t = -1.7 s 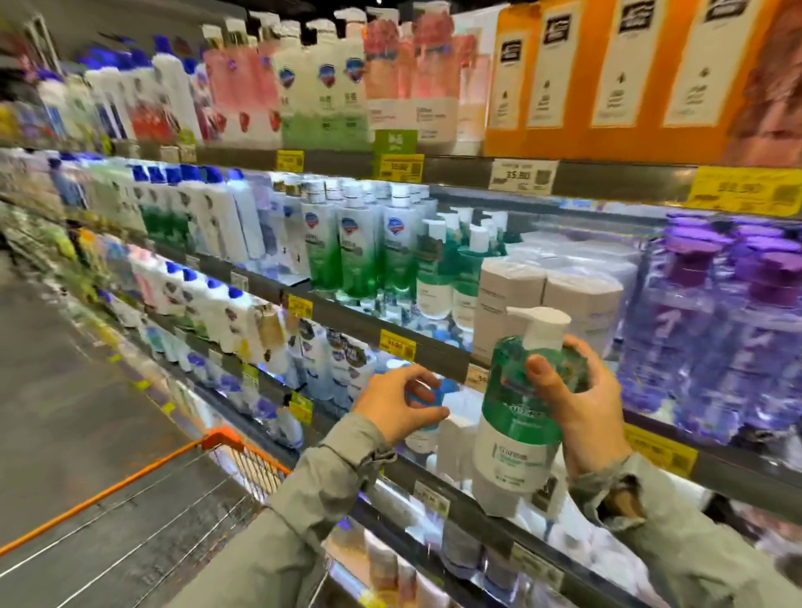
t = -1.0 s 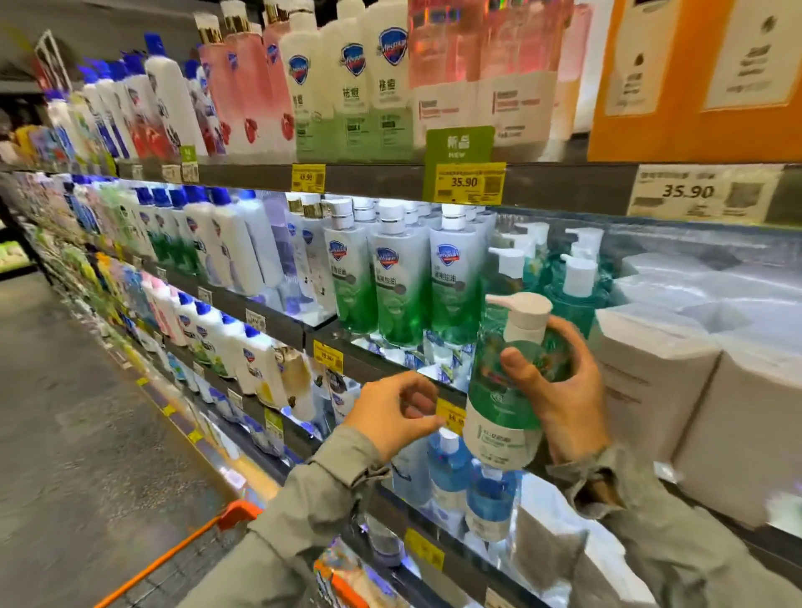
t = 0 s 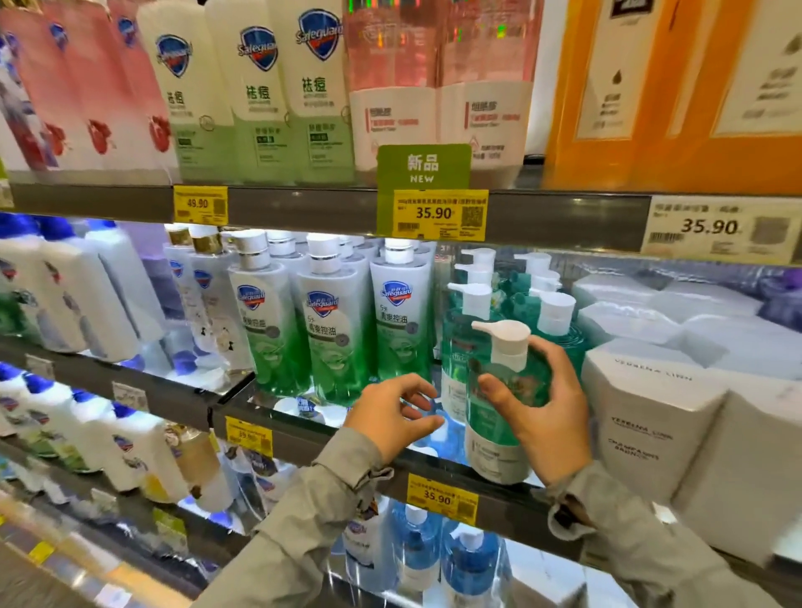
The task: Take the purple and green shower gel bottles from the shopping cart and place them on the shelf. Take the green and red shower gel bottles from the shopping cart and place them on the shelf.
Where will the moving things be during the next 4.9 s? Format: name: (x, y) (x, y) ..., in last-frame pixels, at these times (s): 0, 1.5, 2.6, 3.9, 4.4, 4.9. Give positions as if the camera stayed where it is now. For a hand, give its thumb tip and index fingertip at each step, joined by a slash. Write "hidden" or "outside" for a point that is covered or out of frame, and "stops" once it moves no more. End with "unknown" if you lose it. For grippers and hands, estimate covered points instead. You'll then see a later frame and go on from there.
green pump bottle with white label: (505, 407) (522, 412) (565, 384) hidden hidden hidden
left hand: (443, 419)/(437, 399) (464, 417)/(461, 397) (451, 402)/(447, 378) outside unknown
right hand: (485, 376)/(514, 338) (498, 416)/(535, 320) (451, 415)/(454, 350) outside unknown

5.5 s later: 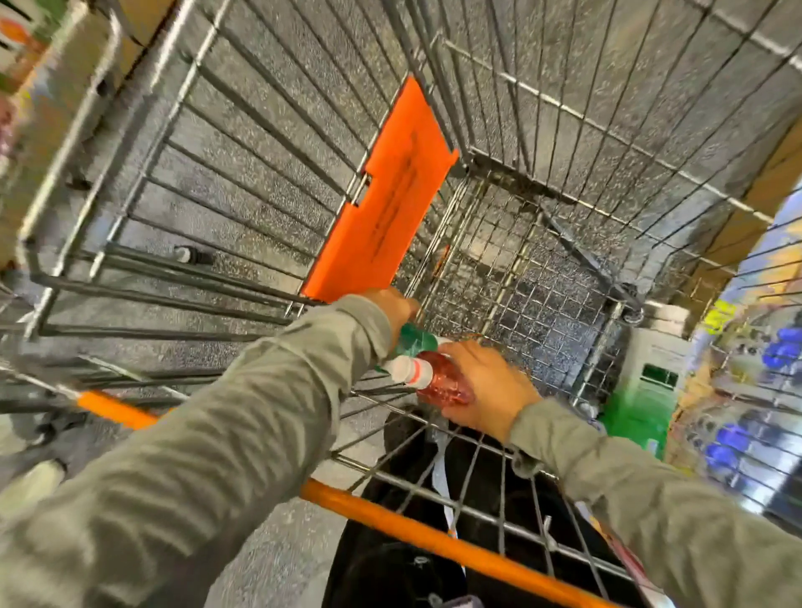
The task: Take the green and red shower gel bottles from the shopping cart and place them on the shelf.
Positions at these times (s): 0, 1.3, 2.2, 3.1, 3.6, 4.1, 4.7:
green pump bottle with holographic tag: (416, 341) (406, 366) (447, 339) (457, 322) (453, 332) (463, 320) (458, 305)
red rose shower gel bottle: (439, 379) (459, 369) (523, 354) (531, 344) (523, 342) (508, 335) (503, 328)
purple pump bottle: (567, 437) (567, 437) (567, 437) (567, 437) (567, 437) (524, 398) (503, 363)
left hand: (386, 347)/(410, 311) (388, 352)/(404, 322) (436, 323)/(416, 307) (497, 313)/(442, 290) (482, 327)/(428, 309) (500, 318)/(446, 299) (481, 307)/(443, 282)
right hand: (436, 408)/(435, 344) (452, 402)/(456, 342) (521, 368)/(530, 312) (536, 333)/(550, 295) (528, 327)/(535, 301) (511, 322)/(531, 308) (494, 321)/(519, 308)

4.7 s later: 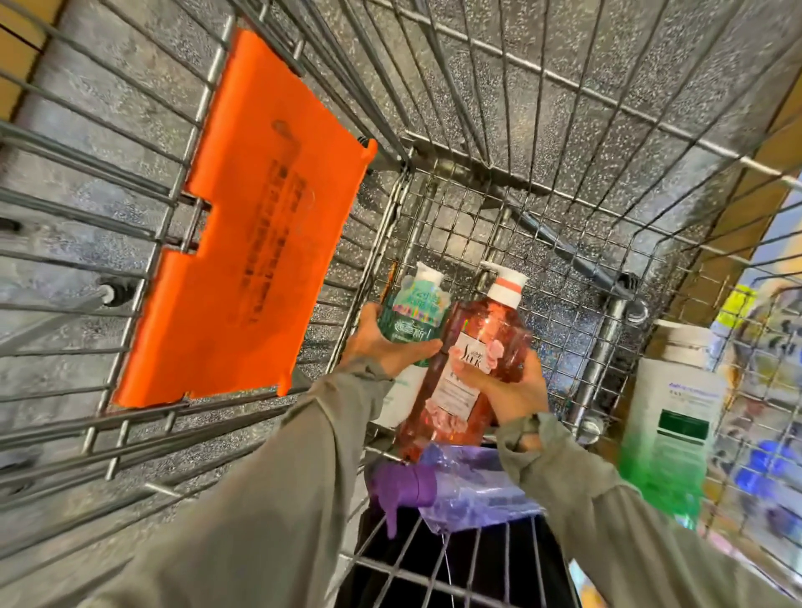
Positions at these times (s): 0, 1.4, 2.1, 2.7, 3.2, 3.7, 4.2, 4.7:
green pump bottle with holographic tag: (410, 341) (473, 271) hidden hidden hidden hidden hidden hidden
red rose shower gel bottle: (466, 374) (667, 420) hidden hidden hidden hidden hidden hidden
left hand: (436, 344)/(388, 311) (544, 312)/(454, 214) unknown
right hand: (453, 367)/(487, 342) (657, 413)/(660, 306) unknown

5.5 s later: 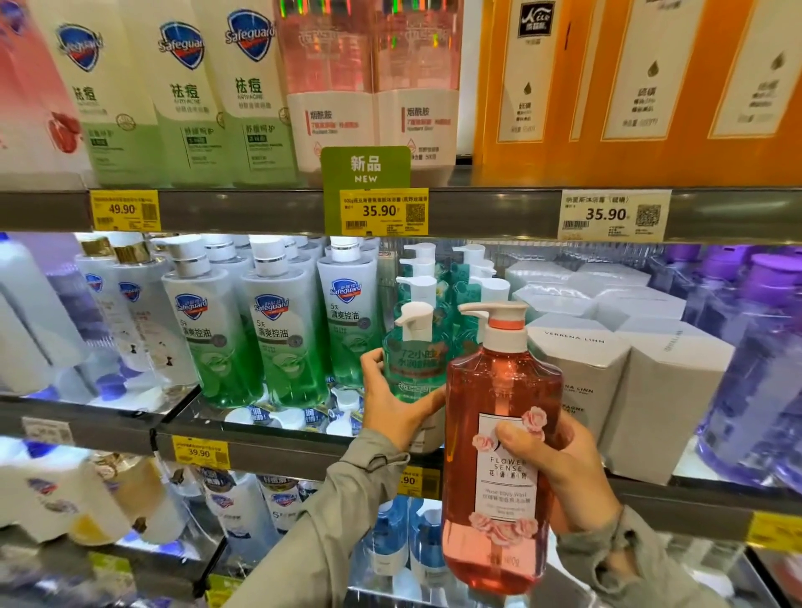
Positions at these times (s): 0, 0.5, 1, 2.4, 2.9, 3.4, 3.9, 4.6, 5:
red rose shower gel bottle: (500, 464) (506, 462) (527, 485) hidden outside outside outside outside outside
left hand: (459, 387)/(399, 352) (439, 403)/(385, 354) (441, 432)/(424, 410) outside outside outside outside outside outside
right hand: (500, 466)/(487, 410) (509, 464)/(493, 408) (541, 495)/(516, 414) unknown

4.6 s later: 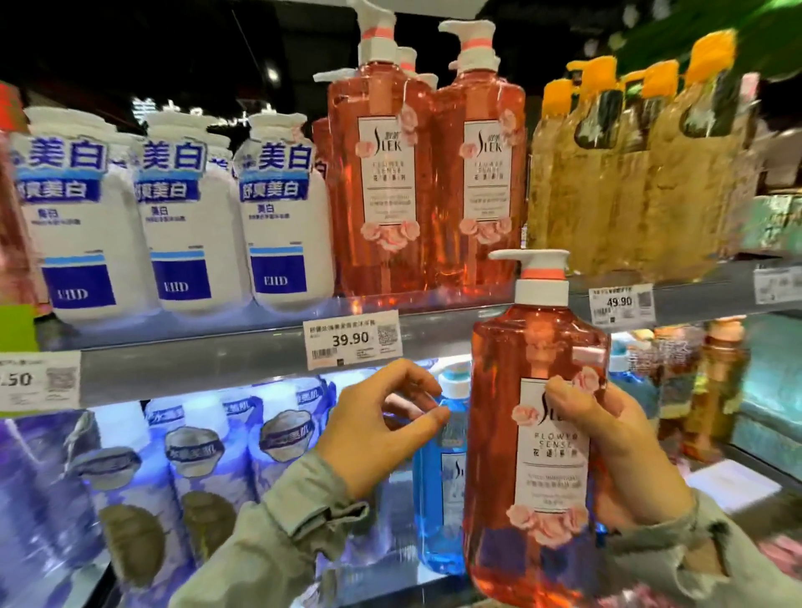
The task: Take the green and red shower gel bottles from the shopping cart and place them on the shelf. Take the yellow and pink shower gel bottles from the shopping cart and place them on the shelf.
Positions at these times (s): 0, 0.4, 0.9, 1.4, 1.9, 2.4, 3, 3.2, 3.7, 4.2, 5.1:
red rose shower gel bottle: (536, 449) (543, 426) (632, 359) (581, 218) (614, 128) (586, 147) (573, 178) stops
left hand: (446, 412)/(440, 400) (459, 389)/(444, 380) (516, 347)/(509, 335) (498, 237)/(490, 229) (512, 218)/(505, 212) (498, 233)/(492, 224) (496, 231)/(492, 229) (494, 234)/(490, 232) (497, 232)/(489, 232) (498, 239)/(492, 235) (625, 249)/(628, 243)
right hand: (561, 430)/(519, 384) (575, 398)/(532, 366) (691, 306)/(582, 297) (609, 140)/(546, 162) (644, 46)/(597, 71) (612, 80)/(569, 93) (592, 115)/(558, 125) (594, 129)/(570, 134) (602, 142)/(579, 145) (592, 182)/(573, 168) (690, 198)/(685, 177)

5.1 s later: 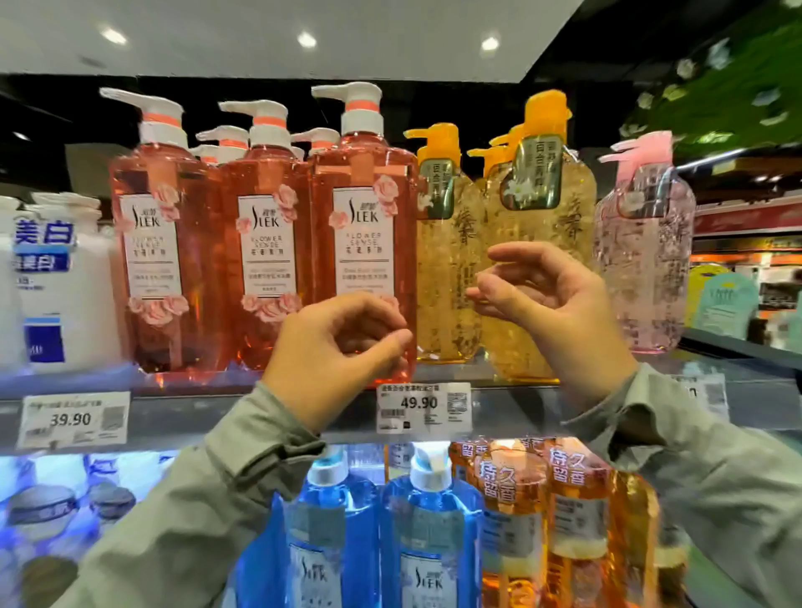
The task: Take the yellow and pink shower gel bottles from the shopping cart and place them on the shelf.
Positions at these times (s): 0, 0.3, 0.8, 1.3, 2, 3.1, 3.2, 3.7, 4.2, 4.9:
yellow shower gel pump bottle: (539, 238) (539, 238) (544, 257) (554, 258) (563, 256) (562, 254) (563, 254) (568, 254) stops
second yellow shower gel pump bottle: (445, 257) (445, 257) (445, 257) (445, 257) (445, 257) (450, 241) (450, 243) (472, 245) (471, 246) (458, 245)
left hand: (409, 339)/(406, 333) (496, 352)/(487, 339) (529, 311)/(487, 271) (538, 312)/(498, 264) (548, 304)/(511, 267) (492, 312)/(406, 235) (489, 314)/(406, 235) (515, 322)/(426, 230) (515, 330)/(427, 229) (493, 322)/(421, 241)
right hand: (472, 284)/(485, 256) (550, 274)/(563, 246) (558, 298)/(560, 248) (565, 294)/(559, 254) (557, 298)/(550, 248) (567, 311)/(539, 258) (573, 310)/(541, 258) (571, 312)/(552, 255) stops

